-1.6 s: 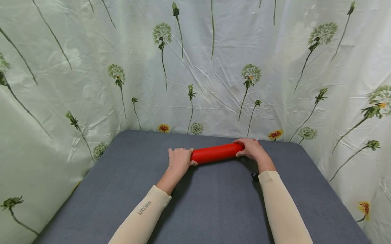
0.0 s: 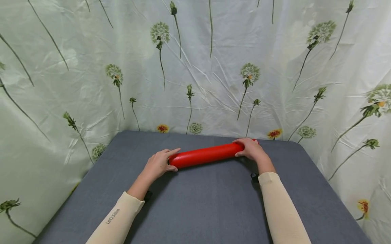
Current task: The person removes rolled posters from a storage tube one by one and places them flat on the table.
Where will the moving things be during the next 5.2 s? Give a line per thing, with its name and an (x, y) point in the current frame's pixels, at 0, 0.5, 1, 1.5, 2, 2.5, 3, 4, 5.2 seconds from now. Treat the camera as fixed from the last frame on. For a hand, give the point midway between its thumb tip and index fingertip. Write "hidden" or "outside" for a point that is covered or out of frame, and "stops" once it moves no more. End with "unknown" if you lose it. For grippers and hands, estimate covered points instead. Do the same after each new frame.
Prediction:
red storage tube: (213, 154) (213, 154) (214, 154) (215, 154) (219, 153) (224, 152) (232, 153) (234, 153) (235, 154)
left hand: (177, 160) (176, 162) (176, 162) (177, 161) (181, 160) (187, 160) (194, 159) (194, 160) (191, 158)
right hand: (233, 149) (233, 149) (229, 145) (222, 143) (216, 144) (207, 149) (201, 153) (197, 158) (198, 158)

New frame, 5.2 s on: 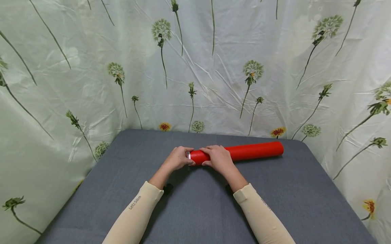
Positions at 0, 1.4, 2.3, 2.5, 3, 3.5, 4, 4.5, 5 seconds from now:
red storage tube: (237, 153) hidden (240, 154) (241, 154) (242, 153) (243, 154) stops
left hand: (193, 157) (189, 161) (186, 162) (185, 162) (183, 161) (182, 161) (182, 161) (180, 161) (178, 161)

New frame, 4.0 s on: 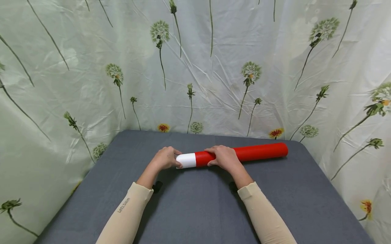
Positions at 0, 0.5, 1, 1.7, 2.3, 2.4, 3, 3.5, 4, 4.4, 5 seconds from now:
white rolled poster: (186, 161) (186, 161) (186, 160) (185, 160) (183, 161) (182, 161) (180, 161) (178, 160) (176, 160) stops
left hand: (180, 162) (178, 162) (176, 162) (174, 162) (169, 163) (168, 163) (163, 163) (159, 163) (155, 163) (153, 163) (150, 164)

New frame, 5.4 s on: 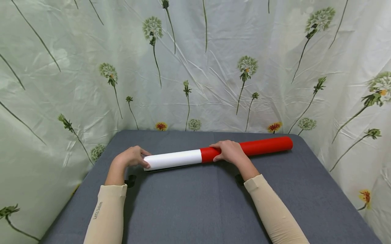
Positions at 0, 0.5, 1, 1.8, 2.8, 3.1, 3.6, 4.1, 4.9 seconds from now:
red storage tube: (247, 149) (248, 149) (248, 149) (250, 148) (253, 148) (254, 148) (256, 149) stops
left hand: (148, 163) (145, 164) (143, 164) (139, 164) (135, 165) (133, 165) (130, 165) (129, 165) (125, 165)
right hand: (210, 154) (211, 154) (212, 154) (214, 153) (217, 153) (217, 153) (219, 153) stops

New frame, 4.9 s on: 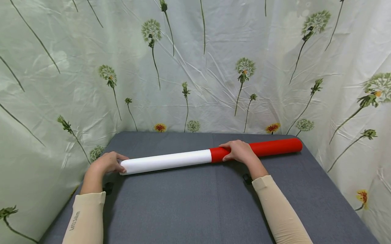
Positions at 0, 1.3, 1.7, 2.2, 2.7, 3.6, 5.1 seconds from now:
red storage tube: (257, 150) (259, 149) (260, 151) (261, 156) (262, 160) (262, 160) (257, 158)
white rolled poster: (166, 162) (163, 165) (163, 167) (165, 169) (166, 171) (165, 171) (173, 169)
right hand: (220, 154) (223, 154) (222, 153) (220, 150) (219, 149) (263, 148) (283, 161)

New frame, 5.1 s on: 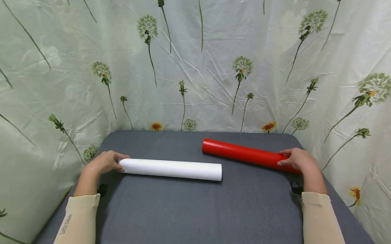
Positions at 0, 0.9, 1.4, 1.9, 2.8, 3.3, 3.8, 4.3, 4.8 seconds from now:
red storage tube: (254, 157) (231, 146) (220, 144) (211, 144) (207, 143) stops
white rolled poster: (170, 169) (189, 163) (200, 162) (208, 160) (210, 157) (212, 158) stops
left hand: (123, 165) (144, 164) (155, 161) (163, 160) (167, 159) (167, 158) (192, 156) (193, 159) (195, 165)
right hand: (280, 159) (255, 148) (244, 145) (235, 144) (225, 147) (223, 159) stops

